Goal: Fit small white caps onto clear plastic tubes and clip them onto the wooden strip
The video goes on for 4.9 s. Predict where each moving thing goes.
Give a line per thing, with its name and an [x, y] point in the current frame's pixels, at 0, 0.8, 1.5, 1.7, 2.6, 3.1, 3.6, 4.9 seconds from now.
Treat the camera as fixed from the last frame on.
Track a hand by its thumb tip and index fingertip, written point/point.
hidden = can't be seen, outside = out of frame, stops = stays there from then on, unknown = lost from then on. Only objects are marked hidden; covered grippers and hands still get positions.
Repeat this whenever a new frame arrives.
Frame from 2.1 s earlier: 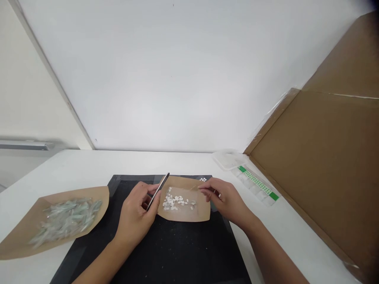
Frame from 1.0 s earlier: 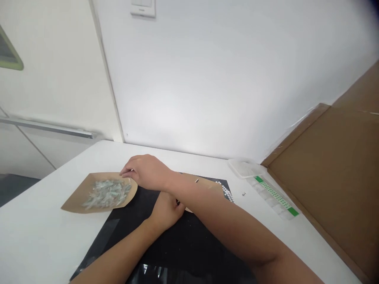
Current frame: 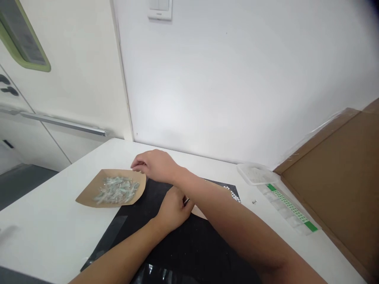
right hand: [137, 168]/[134, 170] [217, 209]/[217, 206] [223, 200]/[218, 199] [223, 201]/[216, 198] [223, 191]/[220, 192] [217, 190]/[218, 195] [220, 189]/[214, 192] [126, 185]/[126, 181]

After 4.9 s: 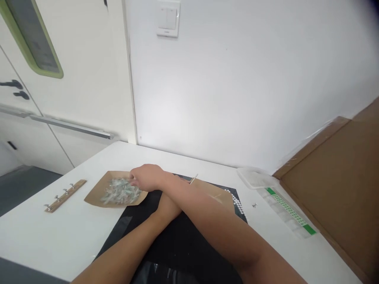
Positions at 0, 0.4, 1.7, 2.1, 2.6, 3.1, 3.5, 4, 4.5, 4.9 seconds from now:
metal tweezers: hidden hidden hidden [185, 188] [189, 186] [195, 188] [201, 191] [207, 193] [211, 190] [217, 196]
right hand: [133, 185]/[132, 182] [132, 171]/[131, 173] [134, 171]/[137, 172] [151, 174]/[148, 168] [212, 182]/[202, 182] [234, 194]/[226, 180] [222, 203]/[222, 183] [224, 196]/[221, 194] [227, 195]/[226, 194] [236, 192]/[228, 188]

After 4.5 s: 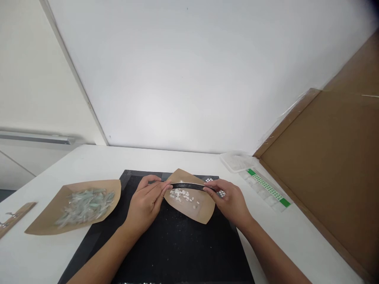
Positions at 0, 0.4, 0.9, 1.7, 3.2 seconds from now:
metal tweezers: [188, 186] [193, 192] [179, 186] stops
left hand: [166, 187]/[174, 182] [172, 192]/[176, 191] [184, 216]/[205, 197] [158, 195]/[178, 173] [184, 218]/[204, 206]
right hand: [206, 187]/[205, 186] [214, 184]/[206, 180] [231, 182]/[194, 174] [178, 226]/[180, 186] [235, 183]/[209, 168]

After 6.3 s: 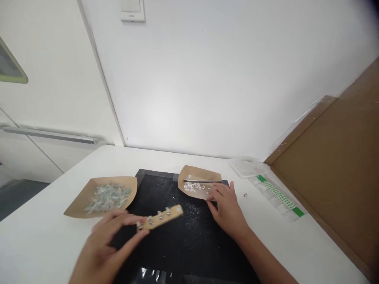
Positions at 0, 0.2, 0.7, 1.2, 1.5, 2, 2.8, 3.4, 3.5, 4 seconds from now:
wooden strip with metal clips: [160, 219] [195, 229] [202, 225] [201, 226] [204, 231] [203, 230] [201, 227] [200, 224] stops
small metal clip: [245, 195] [245, 195] [245, 195] [245, 195] [245, 195] [245, 198] [217, 232] [216, 228] [216, 225] [215, 225]
left hand: [140, 231]/[139, 219] [182, 228]/[181, 224] [189, 226]/[189, 223] [186, 225]/[188, 223] [187, 228]/[190, 227] [187, 231]/[189, 228] [188, 231]/[189, 228] [188, 231]/[190, 227] [187, 230]/[190, 226] [187, 230]/[188, 224]
right hand: [211, 199]/[210, 201] [211, 200]/[211, 203] [213, 206]/[209, 194] [250, 220]/[243, 209] [251, 203]/[252, 197] [242, 198]/[245, 200] [215, 236]/[218, 235] [216, 230]/[218, 231] [215, 228]/[215, 226] [215, 226]/[218, 228]

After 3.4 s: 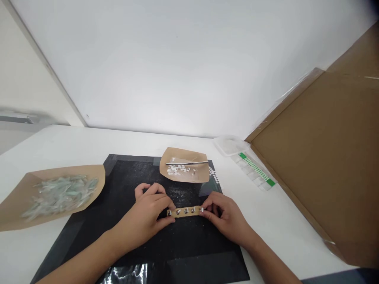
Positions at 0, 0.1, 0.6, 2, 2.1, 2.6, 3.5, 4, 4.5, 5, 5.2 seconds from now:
right hand: [201, 210]/[203, 211] [201, 208]/[200, 206] [201, 207]/[203, 208] [173, 216]/[170, 208] [172, 217]/[169, 209] [178, 213]/[175, 208] [186, 213]/[186, 206] [191, 210]/[195, 206] [192, 208]/[198, 210] [191, 211]/[193, 206] [189, 215]/[190, 209]

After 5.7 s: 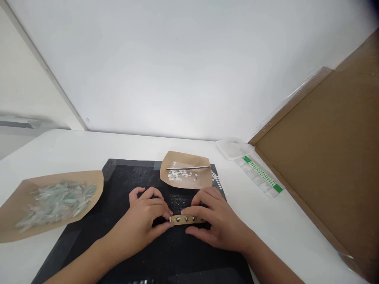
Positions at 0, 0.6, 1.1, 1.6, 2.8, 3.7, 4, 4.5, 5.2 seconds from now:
clear sheet with white dots: [215, 181] [215, 181] [215, 181] [215, 181] [217, 178] [206, 177] [206, 177] [210, 171] [161, 237]
left hand: [171, 222]/[170, 223] [170, 219]/[170, 220] [167, 216]/[169, 220] [168, 217]/[168, 219] [166, 216]/[169, 215] [173, 227]/[167, 205] [174, 233]/[167, 202] [172, 219]/[165, 204] [154, 210]/[163, 213]
right hand: [189, 230]/[184, 213] [181, 235]/[171, 223] [236, 169]/[230, 169] [225, 174]/[222, 170] [224, 181]/[221, 172] [208, 184]/[217, 173] [211, 181]/[217, 176] [221, 173]/[221, 174] [177, 227]/[183, 224]

